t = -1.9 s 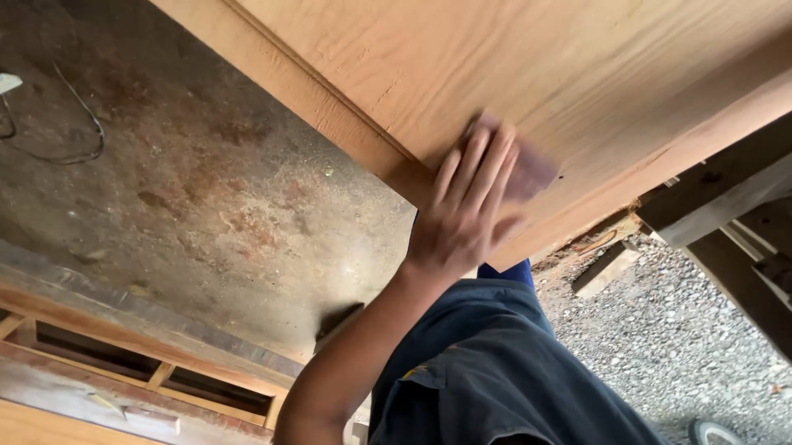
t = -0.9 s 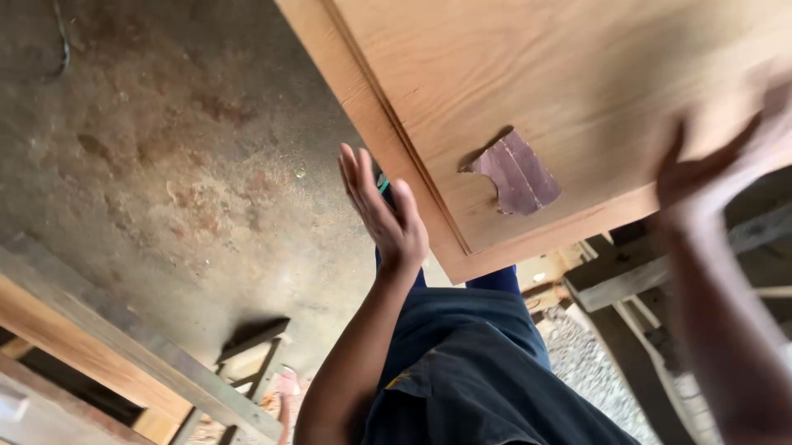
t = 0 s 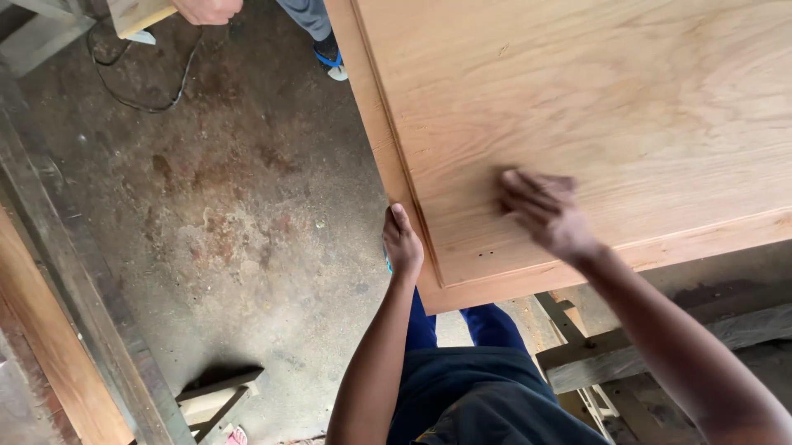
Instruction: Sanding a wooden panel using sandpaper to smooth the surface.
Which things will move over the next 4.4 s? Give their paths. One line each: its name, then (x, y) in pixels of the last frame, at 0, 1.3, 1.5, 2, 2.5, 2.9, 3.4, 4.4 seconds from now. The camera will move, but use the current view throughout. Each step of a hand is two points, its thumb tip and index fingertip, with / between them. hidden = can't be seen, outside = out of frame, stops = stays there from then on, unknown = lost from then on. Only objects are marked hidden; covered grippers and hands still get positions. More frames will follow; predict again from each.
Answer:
maroon sandpaper piece: (540, 193) (471, 244) (566, 215) (480, 245) (485, 247) (465, 241) (463, 225) (458, 260)
left hand: (393, 208)/(407, 212) (393, 214)/(411, 232) (393, 213)/(410, 229) (400, 216)/(420, 227) (400, 212)/(418, 225) (394, 211)/(412, 215) (393, 214)/(397, 236) (388, 211)/(394, 234)
right hand: (512, 209)/(503, 199) (456, 249)/(454, 228) (536, 223)/(543, 197) (467, 251)/(468, 227) (452, 260)/(451, 234) (438, 256)/(429, 239) (459, 236)/(440, 217) (456, 275)/(444, 258)

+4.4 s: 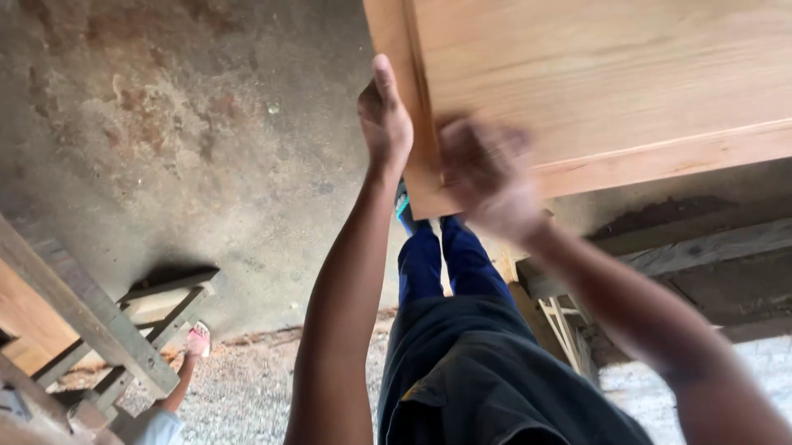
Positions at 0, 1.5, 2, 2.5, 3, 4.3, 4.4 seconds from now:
maroon sandpaper piece: (483, 151) (507, 158) (483, 162) (551, 160) (556, 149) (521, 164) (560, 169)
right hand: (472, 173)/(461, 146) (486, 201)/(480, 184) (450, 201)/(446, 190) (525, 185)/(507, 182) (512, 172)/(510, 176) (486, 204)/(476, 196) (521, 196)/(512, 190)

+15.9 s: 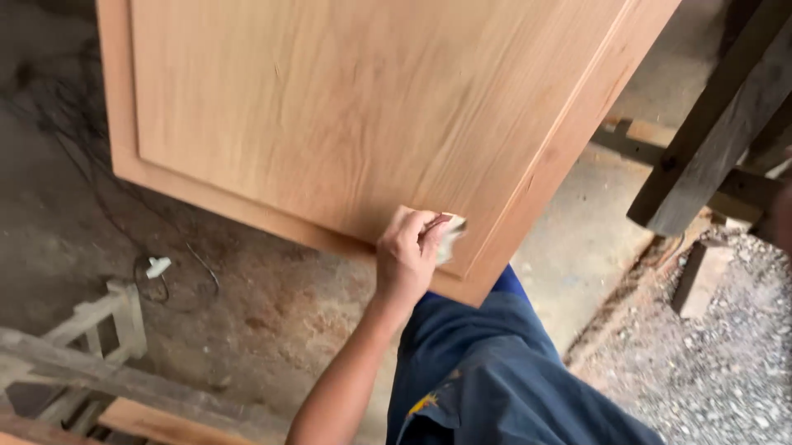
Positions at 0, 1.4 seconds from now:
maroon sandpaper piece: (443, 232) (492, 107)
left hand: (448, 225)/(441, 217) outside
right hand: (729, 180)/(765, 140) (491, 93)/(508, 112)

